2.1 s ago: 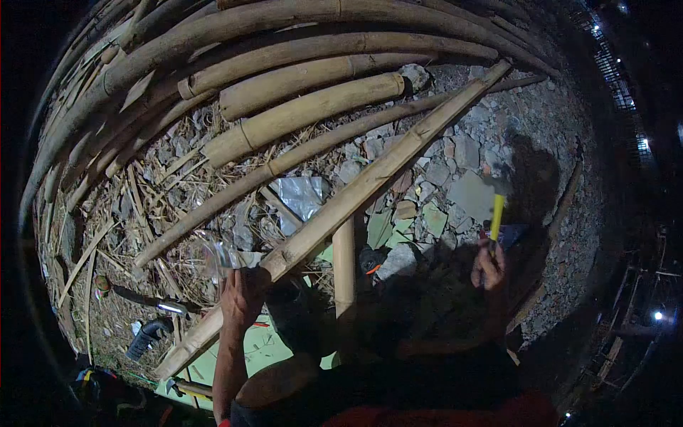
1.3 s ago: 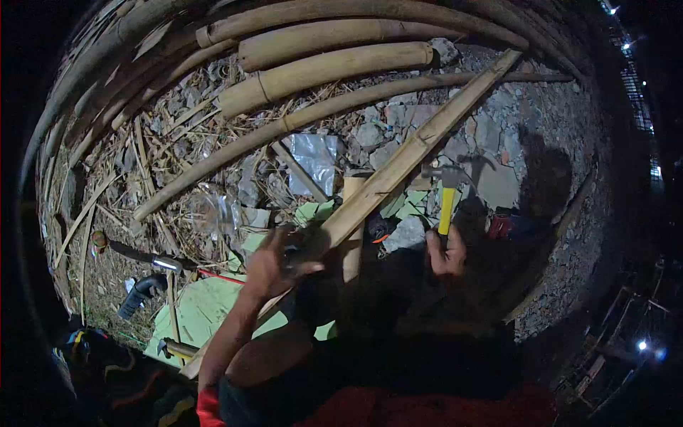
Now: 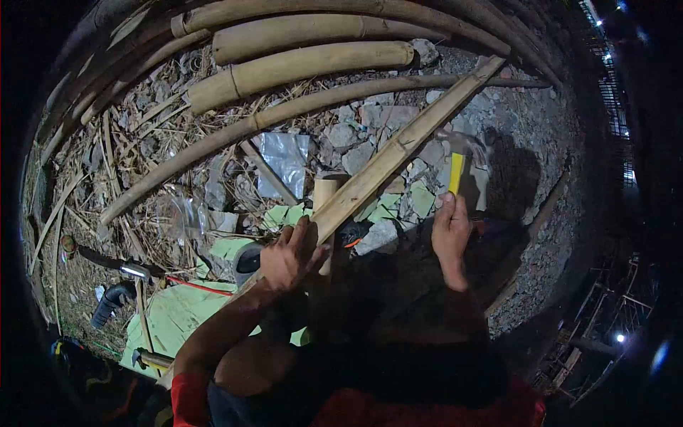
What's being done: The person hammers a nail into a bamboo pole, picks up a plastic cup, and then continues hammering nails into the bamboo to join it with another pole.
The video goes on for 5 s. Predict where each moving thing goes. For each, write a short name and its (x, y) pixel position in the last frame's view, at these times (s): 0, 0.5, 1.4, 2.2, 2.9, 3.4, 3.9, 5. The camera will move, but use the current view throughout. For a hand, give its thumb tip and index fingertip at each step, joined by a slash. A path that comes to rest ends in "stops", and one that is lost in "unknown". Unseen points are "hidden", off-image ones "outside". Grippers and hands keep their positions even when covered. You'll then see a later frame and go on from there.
yellow-handled claw hammer: (456, 174) (440, 166) (475, 173) (432, 203) (390, 222) (401, 215) (400, 202) (374, 206)
long split bamboo slat: (348, 201) (352, 201) (346, 203) (337, 200) (337, 203) (336, 203) (345, 184) (286, 219)
left hand: (325, 251)/(304, 218) (325, 249)/(308, 221) (322, 252)/(304, 221) (314, 237)/(309, 229) (312, 233)/(304, 229) (306, 244)/(302, 213) (339, 211)/(356, 181) (337, 222)/(331, 211)
right hand: (446, 197)/(442, 200) (436, 190)/(440, 190) (452, 192)/(449, 196) (416, 227)/(420, 223) (381, 249)/(391, 235) (417, 233)/(420, 216) (419, 223)/(423, 201) (400, 227)/(399, 204)

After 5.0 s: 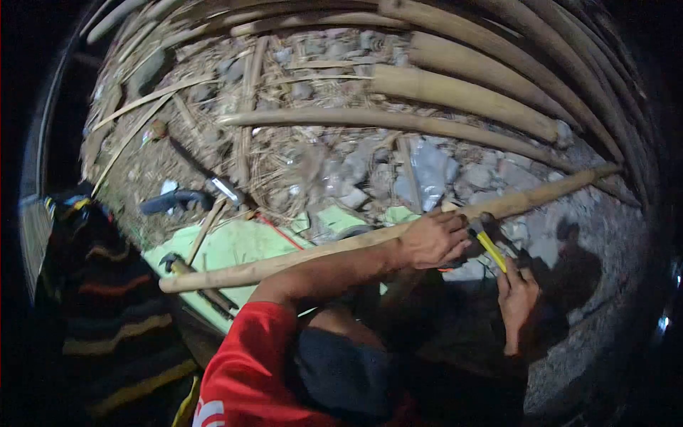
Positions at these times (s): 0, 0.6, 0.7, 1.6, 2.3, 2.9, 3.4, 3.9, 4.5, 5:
yellow-handled claw hammer: (492, 250) (485, 251) (481, 252) (487, 263) stops
long split bamboo slat: (427, 226) (459, 224) stops
clear plastic cup: (326, 171) (326, 171) (326, 171) (360, 176) (450, 222) (467, 233) (447, 229) (479, 221) (464, 244) (453, 261)
left hand: (462, 248)/(459, 237) (211, 211)/(223, 221) (206, 218)/(216, 230) (351, 188)/(345, 185) (451, 250)/(451, 235) (465, 239)/(457, 237) (448, 193)/(444, 205) (426, 186)/(434, 193) (442, 304)/(481, 248) (444, 284)/(475, 230)
right hand: (500, 275)/(508, 257) (487, 277)/(496, 261) (486, 277)/(494, 260) (477, 276)/(505, 262) (436, 263)/(462, 193) (458, 256)/(483, 201) (457, 259)/(486, 211) (497, 251)/(504, 216) (462, 257)/(476, 223) (479, 260)/(497, 220)

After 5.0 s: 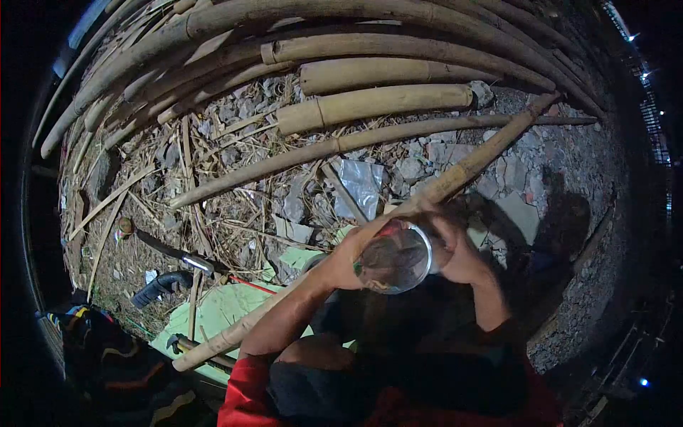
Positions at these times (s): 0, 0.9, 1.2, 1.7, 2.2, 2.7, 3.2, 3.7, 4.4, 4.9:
yellow-handled claw hammer: (455, 244) (455, 244) (455, 244) (455, 244) (455, 244) (455, 244) (452, 236) (477, 224) (483, 195) (483, 202)
long split bamboo slat: (392, 219) (392, 219) (392, 219) (392, 219) (392, 219) (392, 219) (392, 219) (392, 219) (406, 214) (405, 218)
clear plastic cup: (394, 256) (408, 258) (387, 246) (383, 255) (354, 225) (348, 224) (270, 204) stops
left hand: (390, 280)/(397, 222) (383, 220)/(403, 232) (355, 208)/(384, 222) (361, 223)/(379, 234) (337, 251)/(326, 213) (349, 246)/(336, 207) (279, 209)/(257, 192) (266, 215)/(238, 210) (371, 256)/(357, 236) (368, 259)/(359, 240)
right hand: (422, 245)/(422, 203) (415, 240)/(413, 209) (416, 260)/(439, 209) (398, 282)/(396, 279) (367, 252)/(362, 243) (363, 254)/(349, 240) (449, 245)/(459, 235) (476, 232)/(483, 227) (496, 203)/(483, 188) (491, 214)/(486, 200)

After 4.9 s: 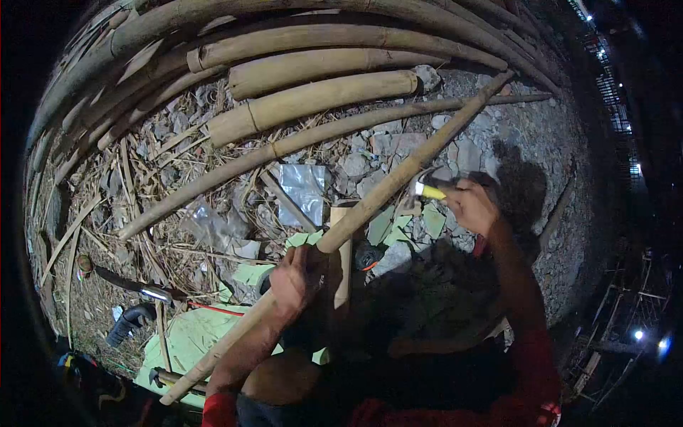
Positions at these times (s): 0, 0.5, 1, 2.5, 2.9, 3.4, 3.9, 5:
yellow-handled claw hammer: (437, 193) (437, 195) (427, 210) (431, 202) (399, 205) (397, 208) (438, 188) (439, 198)
long split bamboo slat: (352, 221) (353, 221) (351, 224) (358, 222) (339, 220) (337, 219) (361, 245) (350, 256)
left hand: (320, 268)/(307, 250) (320, 269)/(308, 252) (320, 267)/(308, 252) (314, 272)/(306, 255) (285, 276)/(272, 259) (281, 276)/(267, 257) (315, 299)/(305, 275) (313, 296)/(295, 280)
right hand: (447, 204)/(440, 191) (443, 201)/(440, 189) (434, 214)/(441, 222) (433, 203)/(432, 217) (403, 210)/(404, 227) (400, 215)/(401, 231) (456, 198)/(459, 191) (456, 213)/(459, 206)

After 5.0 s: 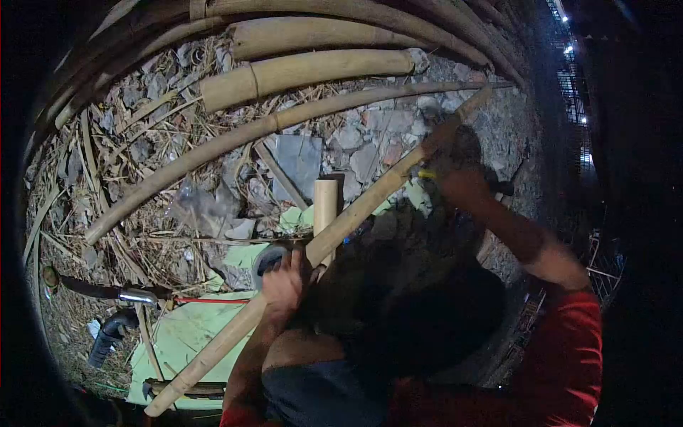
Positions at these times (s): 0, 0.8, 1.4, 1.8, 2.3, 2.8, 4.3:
yellow-handled claw hammer: (432, 175) (441, 175) (443, 178) (436, 163) (448, 158) (441, 149) (425, 188)
left hand: (315, 272)/(294, 257) (313, 273)/(294, 249) (320, 272)/(296, 249) (319, 274)/(295, 249) (328, 265)/(307, 241) (327, 254)/(305, 229) (327, 261)/(310, 236)
right hand: (446, 189)/(447, 183) (464, 181)/(468, 181) (466, 181)/(468, 182) (466, 161)/(469, 157) (469, 166)/(474, 166) (464, 151)/(470, 149) (442, 198)/(450, 197)

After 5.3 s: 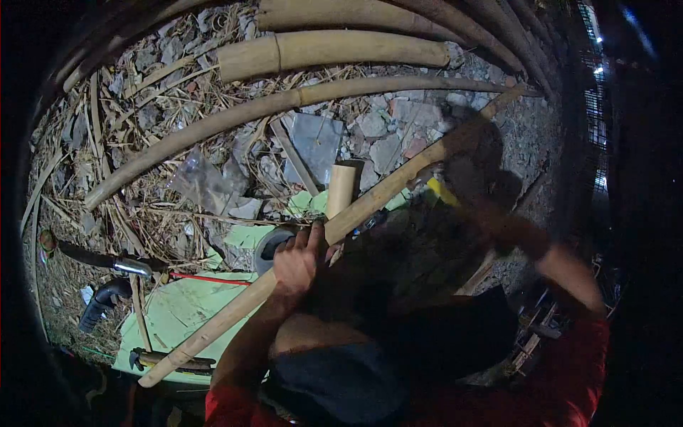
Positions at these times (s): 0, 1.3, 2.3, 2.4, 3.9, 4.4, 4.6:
yellow-handled claw hammer: (444, 193) (445, 196) (434, 201) (420, 209) (440, 210) hidden hidden
long split bamboo slat: (349, 218) (347, 210) (343, 220) (343, 218) (305, 190) stops
left hand: (332, 249)/(316, 223) (334, 250)/(315, 227) (318, 248)/(313, 222) (325, 253)/(319, 228) (275, 237)/(256, 221) (213, 192)/(169, 202) (220, 176)/(186, 177)
right hand: (448, 225)/(451, 221) (461, 210)/(460, 227) (438, 218)/(436, 229) (427, 234)/(421, 244) (370, 209)/(371, 204) stops

